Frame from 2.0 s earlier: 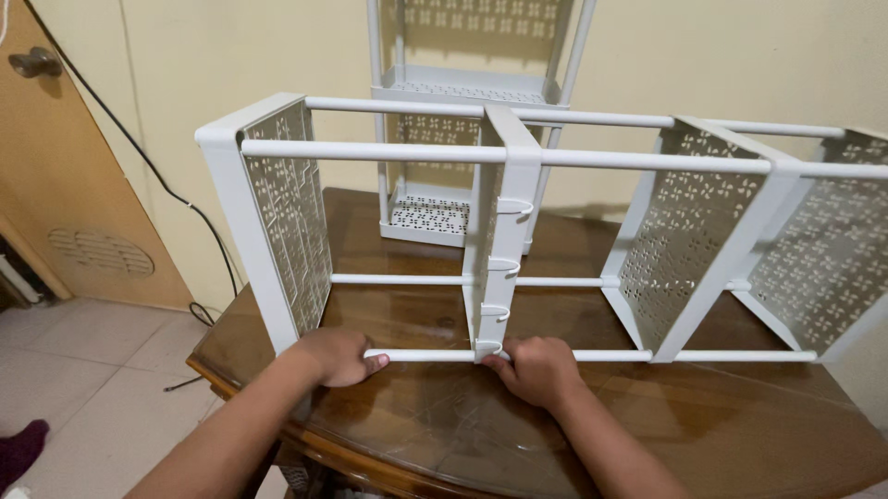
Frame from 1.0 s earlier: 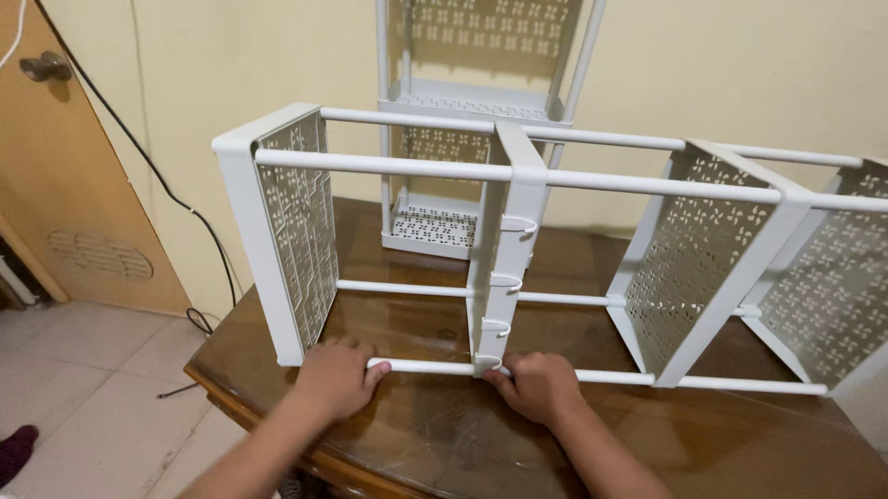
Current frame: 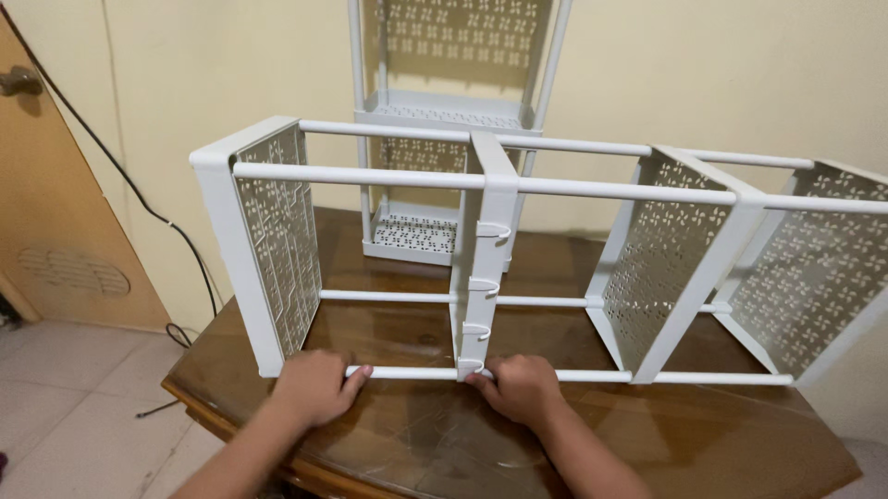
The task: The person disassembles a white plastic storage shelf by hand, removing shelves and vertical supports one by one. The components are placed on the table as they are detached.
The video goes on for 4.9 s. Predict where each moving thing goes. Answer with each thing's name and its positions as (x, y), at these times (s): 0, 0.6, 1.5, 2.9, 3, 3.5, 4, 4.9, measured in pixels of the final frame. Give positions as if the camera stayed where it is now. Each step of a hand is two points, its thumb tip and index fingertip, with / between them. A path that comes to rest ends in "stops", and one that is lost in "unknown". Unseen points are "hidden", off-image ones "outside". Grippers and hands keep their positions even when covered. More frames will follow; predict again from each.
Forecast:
left hand: (367, 371)/(348, 374) (368, 364)/(343, 385) (367, 376)/(347, 383) (363, 379)/(348, 368) (363, 377)/(346, 369) (366, 378)/(348, 376) (365, 378)/(351, 362) (372, 373)/(364, 353)

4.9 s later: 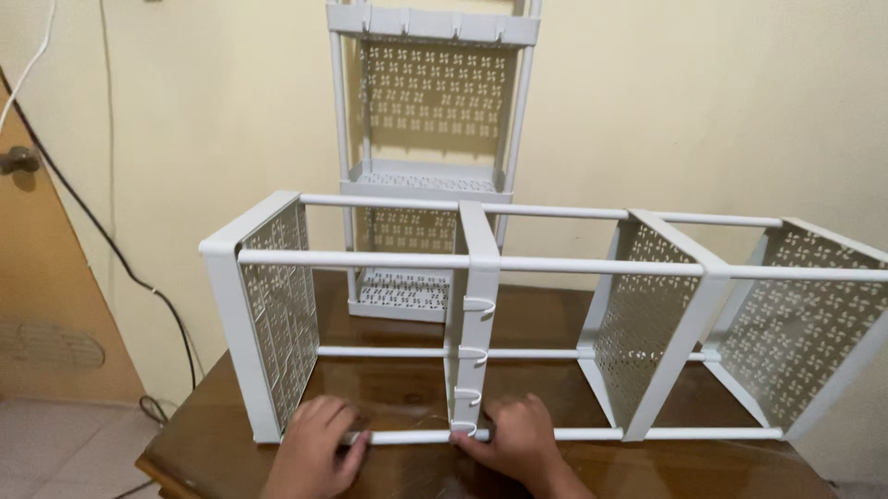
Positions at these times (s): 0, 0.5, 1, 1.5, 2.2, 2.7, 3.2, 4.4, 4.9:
white plastic shelf rack: (548, 327) (554, 318) (562, 295) (563, 285) (553, 330) (543, 356) (544, 361) (548, 341) (539, 341)
white perforated shelf tray: (269, 319) (270, 308) (269, 288) (270, 268) (267, 313) (274, 337) (278, 338) (279, 328) (275, 329)
left hand: (363, 431)/(355, 412) (452, 283)/(430, 248) (483, 285)/(446, 268) (480, 308)/(449, 291) (454, 427)/(420, 415) (421, 445)/(416, 441) (421, 448)/(416, 441) (423, 436)/(423, 414) (235, 287)/(207, 283)
right hand: (454, 437)/(483, 421) (522, 287)/(532, 287) (510, 242)/(541, 273) (507, 272)/(540, 300) (483, 402)/(522, 422) (478, 436)/(503, 457) (484, 437)/(495, 448) (318, 341)/(334, 325) (306, 361)/(334, 352)

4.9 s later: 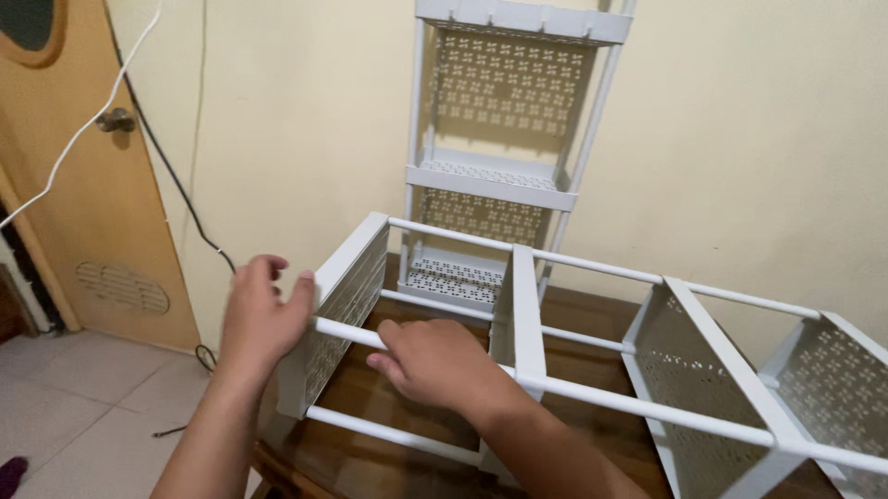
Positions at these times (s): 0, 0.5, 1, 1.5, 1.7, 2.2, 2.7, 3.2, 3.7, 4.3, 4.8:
white plastic shelf rack: (610, 381) (599, 370) (595, 370) (592, 368) (591, 367) (597, 362) (597, 368) stops
left hand: (308, 273)/(283, 264) (308, 288)/(316, 290) (307, 293)/(313, 289) (297, 296)/(305, 293) (291, 296)/(299, 290) (353, 348)/(341, 334) (385, 370)/(357, 363) (397, 332)/(366, 350) (373, 377)/(360, 351) (388, 352)/(350, 357) (384, 379)/(358, 359)
right hand: (370, 359)/(396, 352) (329, 359)/(348, 341) (314, 338)/(334, 336) (322, 326)/(337, 364) (313, 333)/(340, 363) (473, 402)/(485, 344) (498, 393)/(508, 380) (499, 398)/(504, 384) (505, 399)/(509, 383) (503, 395)/(508, 381) (503, 400)/(503, 378)

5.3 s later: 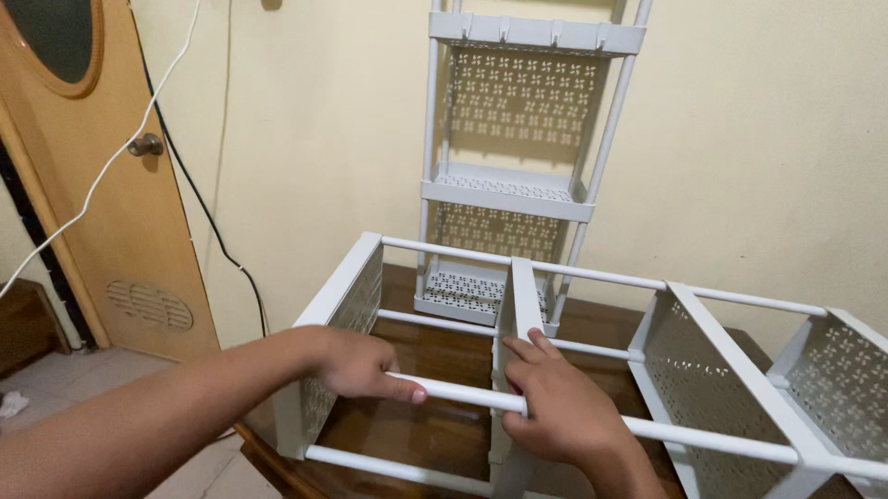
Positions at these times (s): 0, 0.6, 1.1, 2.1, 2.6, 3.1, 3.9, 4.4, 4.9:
left hand: (423, 398)/(362, 400) (428, 405)/(382, 379) (400, 382)/(382, 389) (402, 394)/(376, 387) (330, 331)/(317, 324) (301, 325)/(317, 335) (298, 328)/(317, 333) (283, 321)/(294, 326) (322, 321)/(300, 322)
right hand: (520, 418)/(528, 408) (513, 420)/(526, 403) (512, 412)/(520, 396) (503, 425)/(520, 401) (490, 414)/(509, 389) (330, 349)/(345, 371) (320, 361)/(330, 370) (310, 370)/(335, 383) (440, 340)/(457, 332)

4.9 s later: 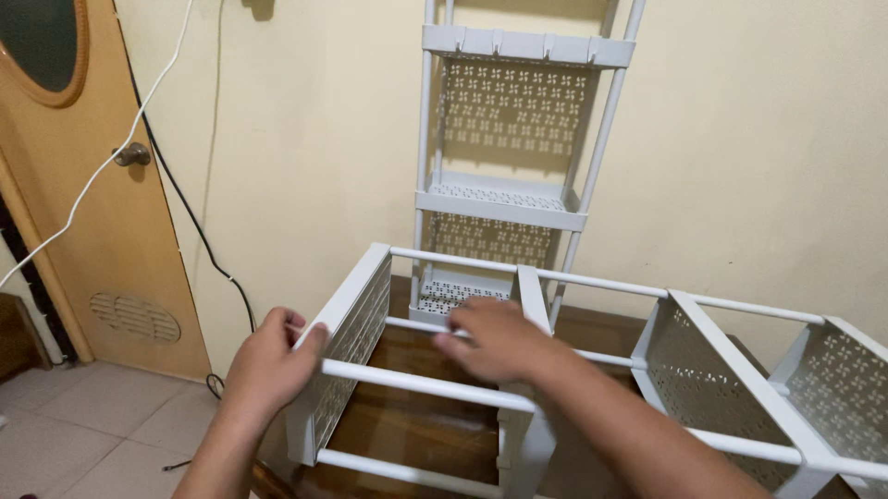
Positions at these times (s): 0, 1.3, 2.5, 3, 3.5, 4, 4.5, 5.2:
white plastic shelf rack: (608, 395) (621, 385) (660, 353) (668, 370) (641, 362) (645, 371) (631, 388) (633, 359)
white perforated shelf tray: (347, 344) (347, 332) (363, 297) (361, 309) (344, 314) (348, 328) (348, 352) (352, 339)
left hand: (322, 328)/(299, 330) (344, 303)/(321, 309) (346, 302)/(319, 312) (341, 316)/(316, 324) (331, 340)/(303, 345) (347, 359)/(323, 362) (306, 269)/(290, 256) (372, 222)/(364, 250)
right hand: (440, 343)/(455, 336) (515, 365)/(515, 334) (527, 373)/(523, 334) (518, 389)/(521, 353) (511, 403)/(511, 371) (507, 416)/(515, 395) (439, 388)/(441, 354) (347, 266)/(355, 286)

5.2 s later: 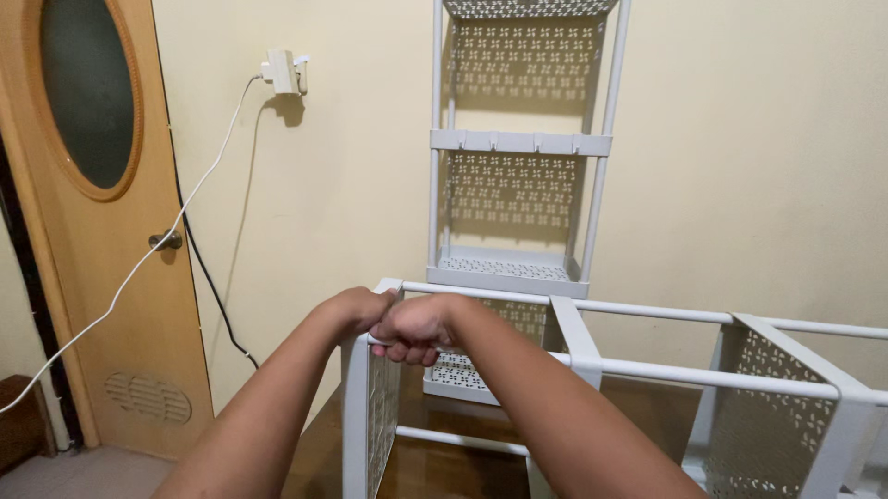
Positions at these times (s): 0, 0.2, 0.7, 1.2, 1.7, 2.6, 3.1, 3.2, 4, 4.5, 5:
white perforated shelf tray: (372, 409) (373, 413) (369, 409) (366, 408) (369, 410) (354, 379) (343, 351) (336, 368) (320, 450) (326, 461) (320, 457)
left hand: (392, 297)/(383, 324) (392, 297)/(375, 322) (388, 297)/(374, 323) (388, 298)/(368, 313) (389, 315)/(370, 328) (372, 311)/(344, 325) (353, 324)/(334, 345) (347, 341)/(331, 363) outside outside (368, 497)/outside
right hand: (370, 336)/(377, 355) (374, 336)/(388, 357) (378, 347)/(386, 350) (369, 361)/(393, 355) (376, 344)/(396, 341) (490, 373)/(493, 335) (543, 369)/(536, 367) (544, 368)/(536, 368) (529, 363)/(537, 360) (530, 364)/(533, 353) (528, 366)/(544, 363)

